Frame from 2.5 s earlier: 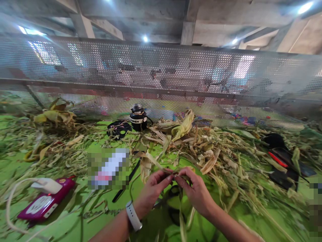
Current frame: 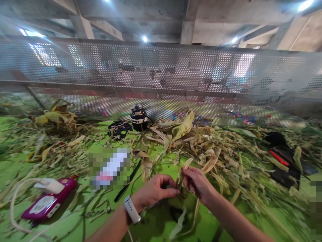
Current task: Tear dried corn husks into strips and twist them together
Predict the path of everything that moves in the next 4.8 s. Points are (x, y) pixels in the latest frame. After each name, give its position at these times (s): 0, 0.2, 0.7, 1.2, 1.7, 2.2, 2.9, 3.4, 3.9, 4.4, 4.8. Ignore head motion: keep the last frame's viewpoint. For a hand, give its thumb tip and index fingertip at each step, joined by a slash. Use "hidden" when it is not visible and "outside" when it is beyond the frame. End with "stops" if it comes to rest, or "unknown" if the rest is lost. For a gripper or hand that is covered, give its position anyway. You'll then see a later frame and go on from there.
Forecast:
twisted corn husk strips: (180, 184) (178, 185) (173, 174) (174, 174) (180, 182) (172, 177) (171, 178) (174, 181) (176, 178) (175, 182) (175, 181)
left hand: (182, 194)/(177, 192) (178, 190)/(177, 190) (170, 177)/(170, 175) (172, 180)/(171, 171) (179, 188)/(176, 185) (172, 176)/(168, 175) (173, 179)/(170, 178) (179, 187)/(174, 185) (177, 181)/(173, 179) (177, 183)/(173, 182) (174, 180)/(172, 165)
right hand: (181, 167)/(185, 177) (182, 168)/(182, 172) (180, 178)/(183, 185) (177, 175)/(182, 181) (174, 175)/(177, 180) (176, 184)/(179, 191) (174, 189)/(172, 184) (175, 182)/(173, 168) (180, 169)/(182, 166) (179, 182)/(177, 185) (178, 176)/(178, 181)

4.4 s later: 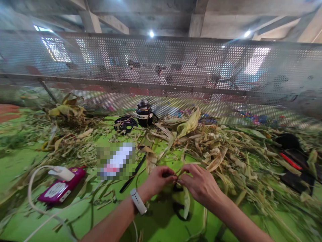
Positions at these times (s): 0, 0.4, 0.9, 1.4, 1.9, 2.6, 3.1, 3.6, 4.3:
twisted corn husk strips: (178, 178) (179, 178) (179, 172) (180, 171) (178, 172) (181, 174) (175, 168) (178, 170) (182, 173)
left hand: (180, 179)/(177, 179) (177, 177)/(176, 162) (178, 172)/(179, 174) (180, 175)/(178, 174) (176, 173)/(174, 172) (179, 176)/(173, 175) (174, 167)/(169, 167) (177, 170)/(172, 172) (183, 178)/(179, 176)
right hand: (183, 179)/(181, 181) (181, 172)/(182, 178) (183, 172)/(182, 176) (181, 170)/(182, 175) (183, 168)/(183, 175) (183, 167)/(182, 175) (191, 167)/(188, 157) (186, 181)/(178, 178) (186, 168)/(182, 171)

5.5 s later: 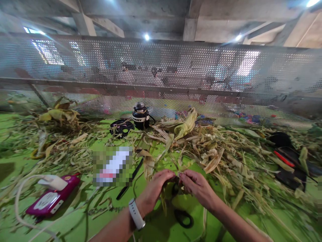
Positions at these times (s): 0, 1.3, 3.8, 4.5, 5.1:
left hand: (176, 176)/(176, 179) (184, 182)/(181, 188) unknown
right hand: (180, 175)/(184, 187) (181, 175)/(183, 180) (178, 178)/(182, 178) (183, 177)/(180, 177) (176, 191)/(173, 182)

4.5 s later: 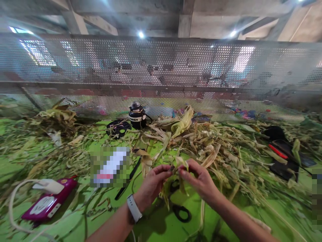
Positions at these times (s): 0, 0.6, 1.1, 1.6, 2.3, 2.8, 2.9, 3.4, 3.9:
twisted corn husk strips: (175, 171) (168, 174) (170, 177) (181, 179) (176, 172) (174, 172) (174, 173) (178, 173) (175, 173)
left hand: (173, 174)/(171, 169) (171, 171)/(168, 171) (173, 174)/(171, 175) (180, 183)/(175, 178) (175, 176)/(170, 172) (173, 172)/(170, 171) (174, 172)/(170, 173) (178, 173)/(172, 175) (174, 173)/(170, 169)
right hand: (179, 174)/(178, 174) (173, 187)/(171, 179) (172, 191)/(172, 192) (183, 164)/(184, 169) (188, 160)/(184, 167) (182, 175)/(177, 176) (180, 178)/(175, 178) (183, 167)/(180, 176) (180, 174)/(185, 183)

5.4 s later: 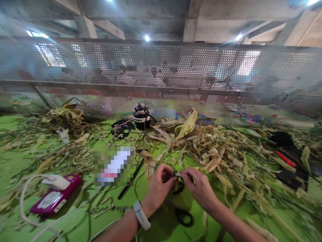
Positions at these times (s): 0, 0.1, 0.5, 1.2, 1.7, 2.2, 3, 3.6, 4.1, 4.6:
twisted corn husk strips: (178, 175) (177, 175) (178, 177) (179, 178) (178, 178) (183, 183) (182, 185) (184, 189) stops
left hand: (178, 177)/(171, 174) (178, 176)/(171, 174) (179, 178)/(173, 175) (177, 181)/(176, 178) (178, 178)/(176, 176) (177, 185)/(181, 184) (186, 185)/(182, 190) (188, 190)/(181, 200) (189, 191)/(188, 200) (187, 188)/(188, 211)

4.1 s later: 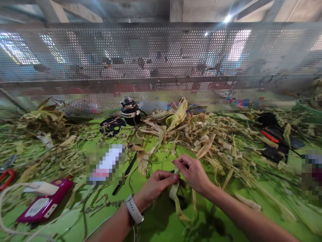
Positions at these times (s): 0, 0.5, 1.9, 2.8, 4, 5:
twisted corn husk strips: (177, 177) (178, 178) (171, 163) (166, 158) (168, 164) (176, 169)
left hand: (180, 178)/(181, 186) (179, 175)/(182, 196) (170, 164)/(171, 169) (163, 157)/(165, 159) (167, 162)/(167, 162) (175, 170)/(177, 179)
right hand: (174, 161)/(178, 169) (174, 163)/(178, 170) (181, 155)/(180, 154) (176, 169)/(172, 164) (164, 192)/(170, 194) (178, 155)/(179, 164)

